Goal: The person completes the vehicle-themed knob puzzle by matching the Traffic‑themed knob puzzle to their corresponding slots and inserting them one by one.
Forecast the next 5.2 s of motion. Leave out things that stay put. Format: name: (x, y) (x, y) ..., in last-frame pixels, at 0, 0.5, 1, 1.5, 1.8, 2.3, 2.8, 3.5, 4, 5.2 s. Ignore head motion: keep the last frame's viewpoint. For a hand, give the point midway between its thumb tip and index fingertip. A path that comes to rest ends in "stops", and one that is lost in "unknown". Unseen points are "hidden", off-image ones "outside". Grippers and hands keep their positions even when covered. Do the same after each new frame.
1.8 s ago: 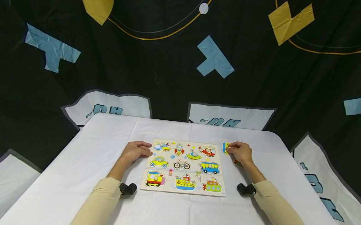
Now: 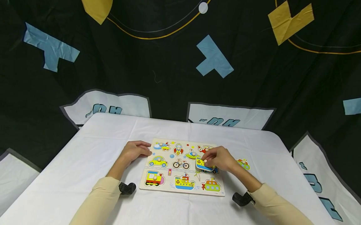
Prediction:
yellow and blue ship puzzle piece: (205, 165) (196, 172) (189, 179) (184, 182) stops
right hand: (199, 161) (191, 170) (184, 176) (180, 180) (179, 181) (181, 178) (195, 160) (222, 149) (234, 153) (236, 161)

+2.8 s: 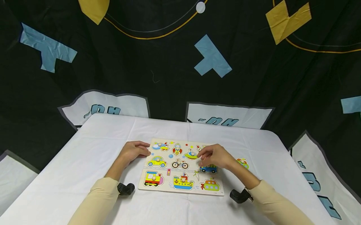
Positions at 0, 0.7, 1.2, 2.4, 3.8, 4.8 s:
yellow and green submarine puzzle piece: (242, 163) (242, 163) (242, 163) (241, 163) (216, 177) (211, 186)
right hand: (194, 160) (221, 149) (233, 153) (235, 160) (211, 173) (205, 183)

